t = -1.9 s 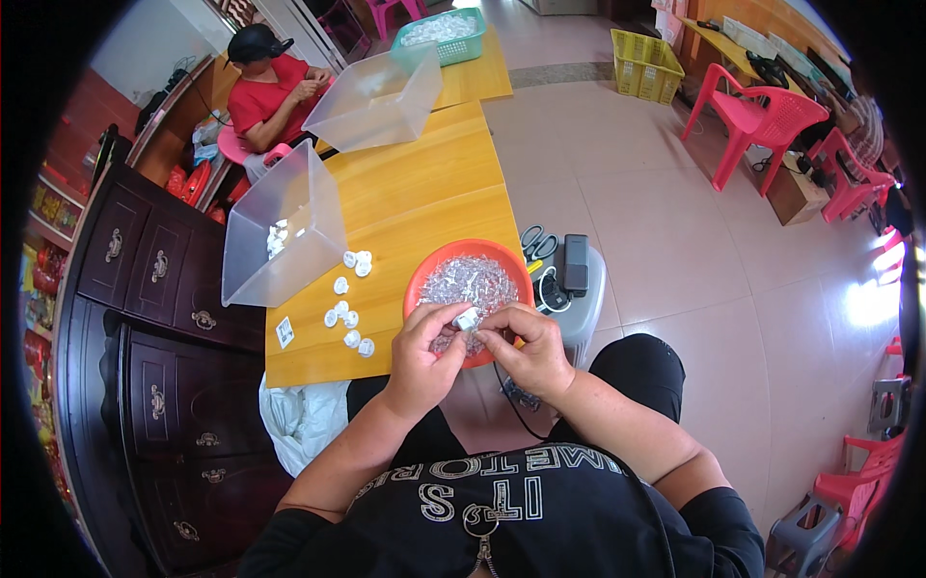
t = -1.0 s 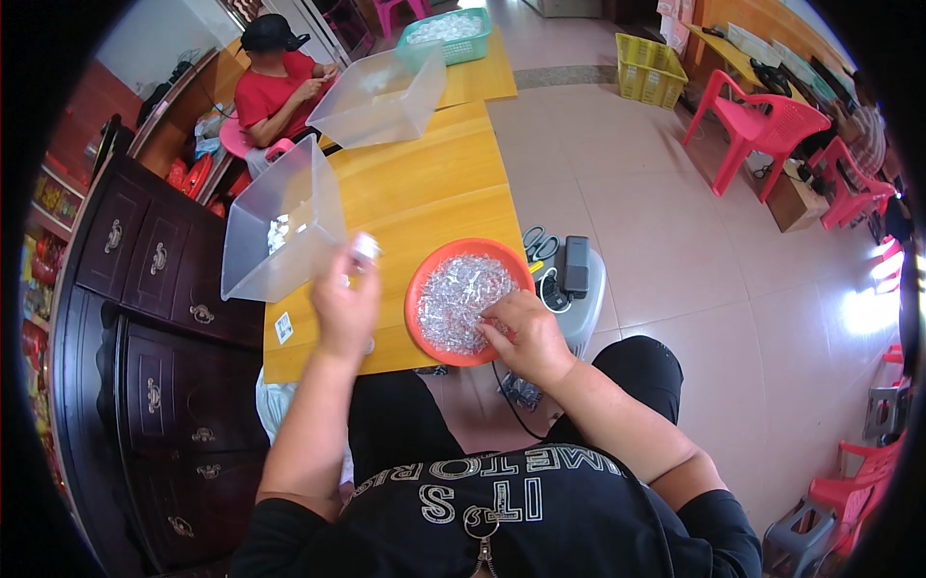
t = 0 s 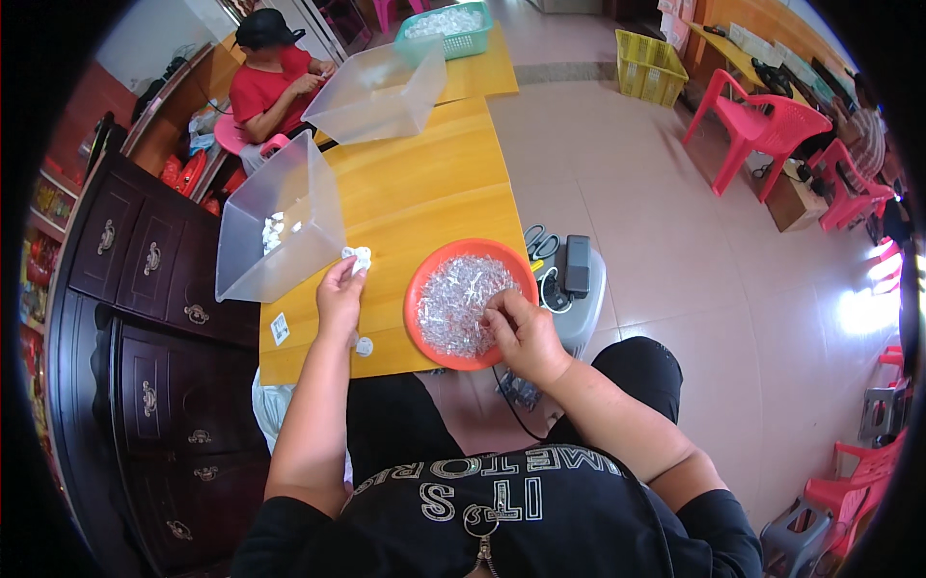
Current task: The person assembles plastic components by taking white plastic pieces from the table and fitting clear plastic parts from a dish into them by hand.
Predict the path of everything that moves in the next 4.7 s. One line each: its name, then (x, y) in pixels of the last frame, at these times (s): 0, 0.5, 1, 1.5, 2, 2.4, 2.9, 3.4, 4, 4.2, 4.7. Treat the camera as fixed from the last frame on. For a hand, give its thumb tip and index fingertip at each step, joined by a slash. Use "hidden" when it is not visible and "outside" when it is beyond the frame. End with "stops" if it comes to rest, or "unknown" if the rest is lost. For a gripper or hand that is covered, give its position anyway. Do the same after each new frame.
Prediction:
white round plastic piece: (359, 260) (462, 310) (475, 323) stops
left hand: (358, 272)/(352, 261) (452, 313)/(463, 291) (465, 323)/(480, 306) (467, 328)/(479, 304) (469, 329)/(476, 305) stops
right hand: (489, 318)/(490, 316) (493, 323)/(492, 318) (497, 330)/(495, 323) (493, 332)/(491, 326) (492, 334)/(493, 329) (493, 334)/(493, 327) (488, 337)/(489, 329) (496, 332)/(493, 329) (494, 337)/(493, 331) stops

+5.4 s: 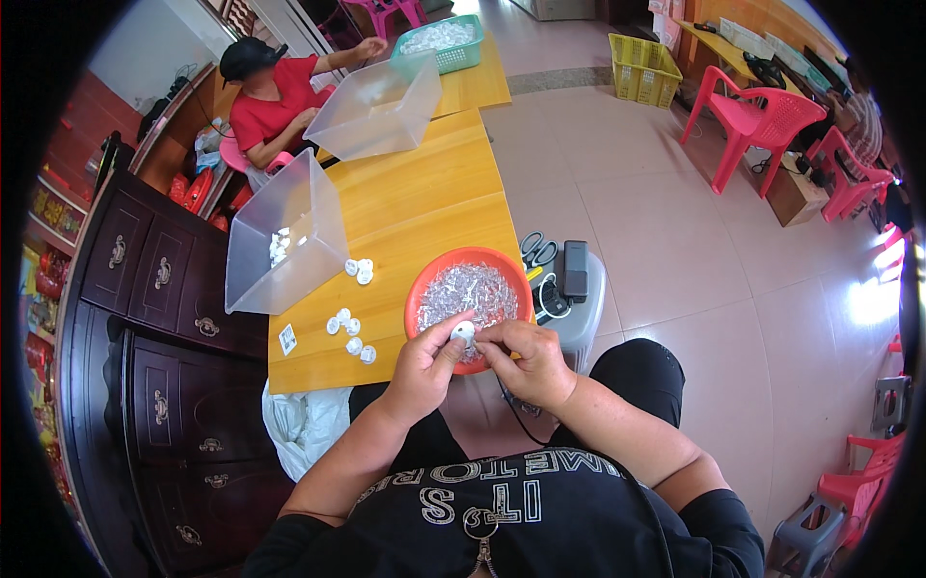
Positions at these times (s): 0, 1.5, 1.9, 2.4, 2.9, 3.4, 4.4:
left hand: (464, 340)/(472, 315) (471, 346)/(471, 319) (472, 349)/(473, 320) (468, 345)/(469, 314) (467, 351)/(471, 313) (470, 355)/(479, 319) (360, 333)/(351, 318)

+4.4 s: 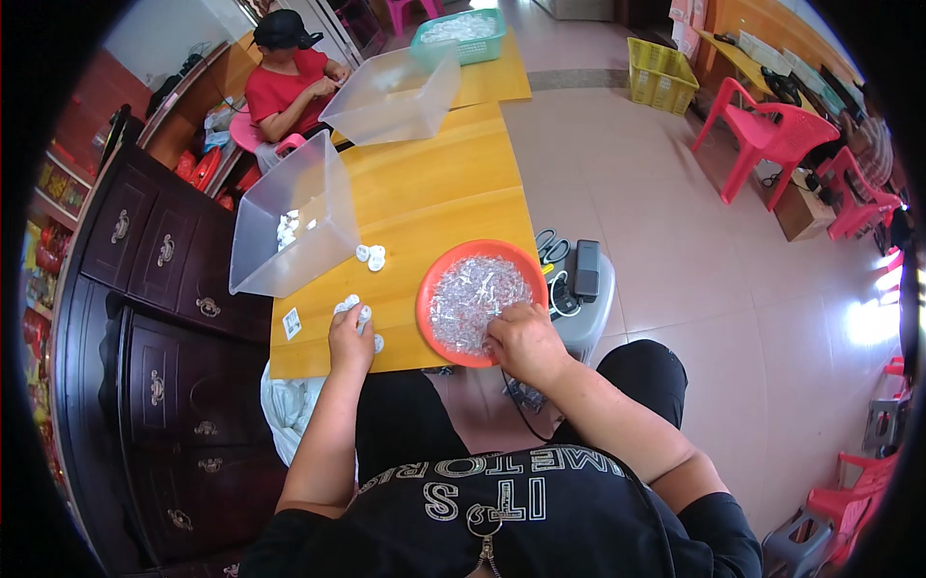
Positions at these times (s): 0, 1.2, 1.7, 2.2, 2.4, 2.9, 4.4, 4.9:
white round plastic piece: (363, 314) (453, 323) (459, 331) (449, 334) (462, 345) (459, 330) stops
left hand: (367, 320)/(359, 304) (462, 336)/(457, 308) (467, 345)/(465, 313) (459, 346)/(460, 313) (471, 354)/(472, 324) (457, 338)/(461, 313) (455, 336)/(474, 343) (452, 336)/(475, 344)
right hand: (498, 342)/(500, 338) (489, 330)/(489, 322) (486, 339)/(482, 332) (485, 341)/(483, 334) (486, 336)/(482, 330) (484, 338)/(481, 333) (480, 340)/(474, 334) (481, 340)/(474, 336)

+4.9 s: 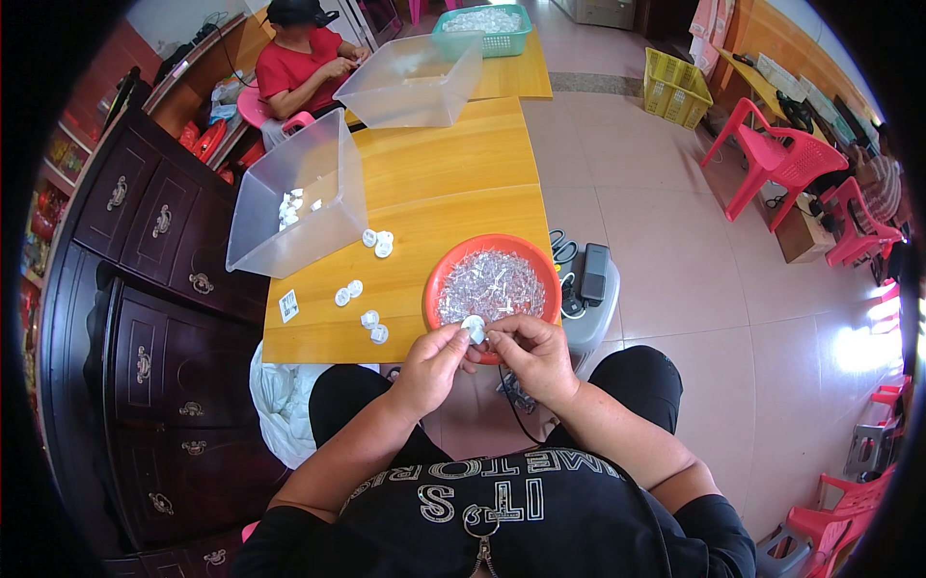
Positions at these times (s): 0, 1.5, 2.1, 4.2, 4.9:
left hand: (462, 330)/(484, 339) (467, 329)/(464, 340) (466, 328)/(456, 337) (458, 323)/(457, 344) (466, 332)/(459, 335)

